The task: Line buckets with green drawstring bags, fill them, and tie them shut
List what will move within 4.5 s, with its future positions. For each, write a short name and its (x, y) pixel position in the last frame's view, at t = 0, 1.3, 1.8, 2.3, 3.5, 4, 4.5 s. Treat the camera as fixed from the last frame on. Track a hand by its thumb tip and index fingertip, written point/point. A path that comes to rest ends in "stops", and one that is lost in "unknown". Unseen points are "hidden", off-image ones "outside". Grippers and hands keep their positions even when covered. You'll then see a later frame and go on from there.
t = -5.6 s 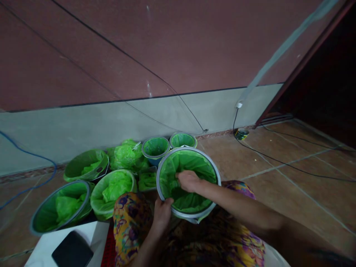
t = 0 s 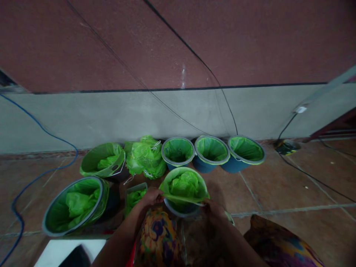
filled green drawstring bag: (184, 187) (189, 185) (188, 185) (187, 185) (192, 181) (190, 190) (192, 193)
left hand: (166, 190)/(163, 193) (168, 168)/(168, 165) unknown

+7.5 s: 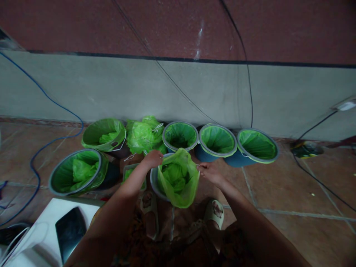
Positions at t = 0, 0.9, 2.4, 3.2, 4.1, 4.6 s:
right hand: (196, 166)/(197, 172) (187, 154)/(186, 151) (188, 162)/(187, 161) (192, 176)/(189, 176) (194, 155)/(192, 158) (201, 163)/(200, 168)

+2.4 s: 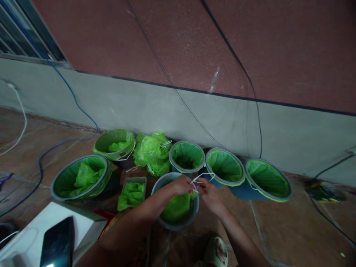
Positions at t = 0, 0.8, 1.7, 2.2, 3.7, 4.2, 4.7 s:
filled green drawstring bag: (177, 206) (177, 203) (184, 203) (183, 199) (184, 202) (184, 204) (188, 206)
left hand: (193, 187)/(192, 193) (187, 183)/(188, 185) (196, 181)/(198, 181) (184, 175)/(182, 181) (197, 186)/(196, 183) (194, 183)/(201, 184) (196, 179)/(199, 177)
right hand: (195, 186)/(193, 184) (198, 203)/(195, 203) (202, 180)/(199, 182) (208, 189)/(206, 194) (198, 192)/(200, 199) (195, 184)/(191, 185) (196, 180)/(195, 186)

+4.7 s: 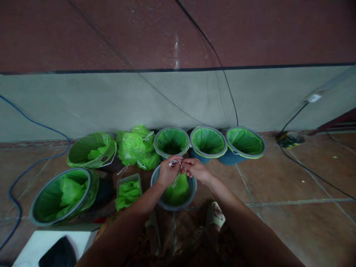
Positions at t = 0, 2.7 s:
filled green drawstring bag: (177, 189) (166, 191)
left hand: (180, 162)/(183, 160) (169, 158)/(164, 151)
right hand: (180, 163)/(181, 169) (167, 177)/(167, 175)

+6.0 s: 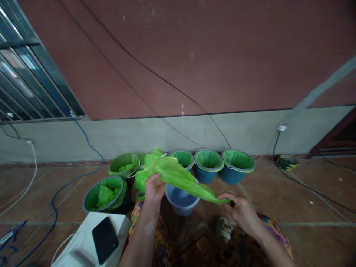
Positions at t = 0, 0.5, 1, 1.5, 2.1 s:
empty green drawstring bag: (177, 177) (177, 189) (193, 193) (201, 196) (205, 198)
right hand: (221, 202)/(217, 201) (216, 192)/(212, 189) (214, 172)/(214, 165) (261, 185)/(250, 181) (247, 188)/(257, 169)

